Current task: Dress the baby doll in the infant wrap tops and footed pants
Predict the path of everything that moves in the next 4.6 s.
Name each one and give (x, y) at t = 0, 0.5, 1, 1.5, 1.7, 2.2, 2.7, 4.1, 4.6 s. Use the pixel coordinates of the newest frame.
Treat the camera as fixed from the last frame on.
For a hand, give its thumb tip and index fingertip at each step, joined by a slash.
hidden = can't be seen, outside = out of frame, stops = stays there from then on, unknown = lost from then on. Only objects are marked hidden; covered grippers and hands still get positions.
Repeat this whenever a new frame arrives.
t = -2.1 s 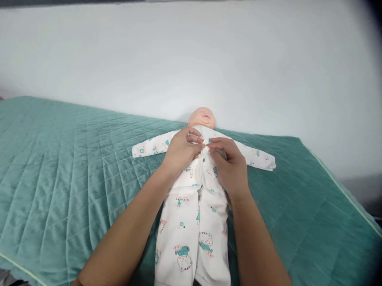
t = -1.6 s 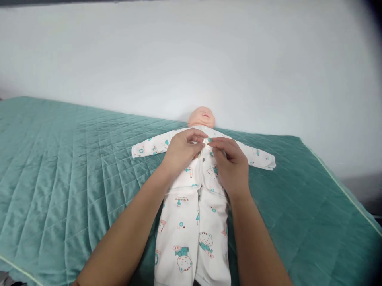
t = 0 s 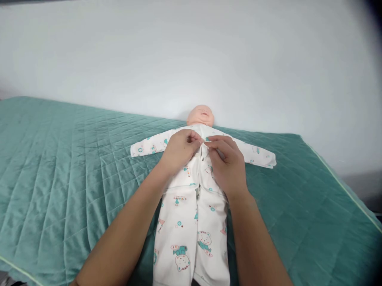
left hand: (203, 141)/(202, 143) (202, 139)/(199, 143) (202, 137)/(201, 138) (203, 141)/(205, 139) (203, 139)/(204, 140) (198, 145)/(197, 150) (197, 155)/(196, 157) (201, 157)/(198, 160) (201, 159)/(199, 160)
right hand: (214, 149)/(204, 147) (214, 150)/(200, 148) (211, 147)/(203, 142) (213, 147)/(206, 142) (214, 147)/(208, 142) (200, 156)/(208, 160) (204, 159)/(209, 166) (205, 151)/(203, 161) (206, 149)/(204, 158)

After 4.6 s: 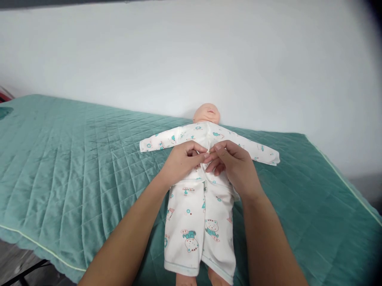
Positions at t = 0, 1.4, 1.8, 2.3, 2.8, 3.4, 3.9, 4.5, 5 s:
left hand: (209, 153)/(207, 155) (204, 152)/(208, 152) (208, 151)/(202, 159) (190, 140)/(190, 143) (177, 164)/(179, 164) (170, 188)/(173, 188) (154, 174)/(156, 164) (143, 149)/(147, 138) (142, 146)/(146, 136)
right hand: (214, 144)/(212, 153) (210, 149)/(210, 150) (210, 148)/(211, 150) (226, 143)/(222, 136) (219, 167)/(211, 156) (236, 199)/(231, 191) (248, 198)/(249, 187) (266, 159)/(271, 151) (272, 159)/(269, 153)

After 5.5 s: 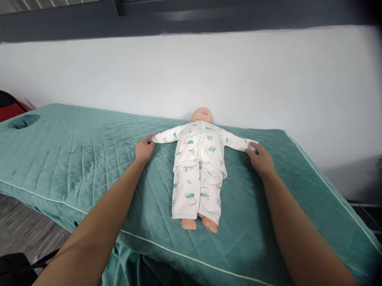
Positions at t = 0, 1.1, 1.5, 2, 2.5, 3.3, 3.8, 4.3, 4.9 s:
left hand: (153, 142)/(155, 135) (150, 142)/(150, 134) (144, 142)/(146, 134) (147, 143)/(150, 139) (146, 141)/(148, 138) (146, 165)/(147, 153) (194, 222)/(203, 209) (194, 223)/(198, 221) (188, 227)/(188, 211)
right hand: (247, 149)/(248, 143) (256, 150)/(259, 143) (256, 153)/(258, 147) (204, 229)/(202, 219) (193, 217)/(191, 216) (218, 225)/(219, 207) (212, 222)/(213, 212) (221, 229)/(219, 222) (225, 232)/(222, 224)

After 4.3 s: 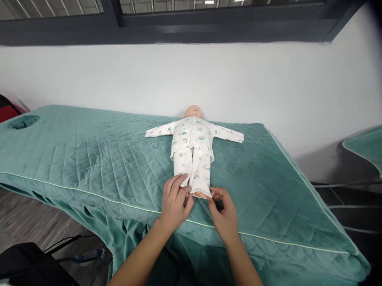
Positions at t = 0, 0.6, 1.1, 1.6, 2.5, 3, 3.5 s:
crumpled cream baby garment: hidden hidden hidden hidden outside (24, 258) (63, 218)
left hand: (189, 192)/(191, 190) (185, 195)/(184, 182) (184, 194)/(184, 191) (182, 197)/(185, 200) unknown
right hand: (209, 195)/(208, 191) (212, 196)/(210, 190) (213, 198)/(212, 191) (213, 197)/(212, 191) (218, 209)/(217, 205) (216, 218)/(214, 212) (159, 237)/(162, 195)

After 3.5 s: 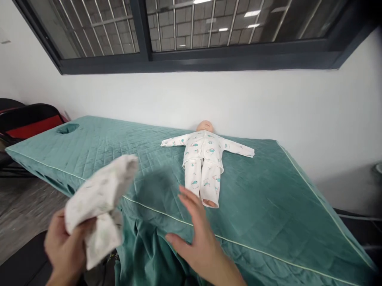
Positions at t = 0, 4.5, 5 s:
crumpled cream baby garment: (100, 205) (281, 187) (281, 187)
left hand: (95, 214)/(79, 212) (171, 169)/(176, 170) (171, 163)/(175, 165)

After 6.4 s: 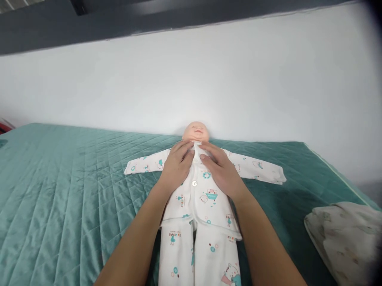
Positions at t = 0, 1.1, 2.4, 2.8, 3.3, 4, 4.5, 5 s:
left hand: (192, 149)/(198, 143) (192, 150)/(198, 143) (192, 151)/(199, 144) (192, 150)/(199, 145) (192, 151)/(200, 145) (192, 151)/(200, 146) (192, 151)/(200, 145) (190, 156)/(192, 158)

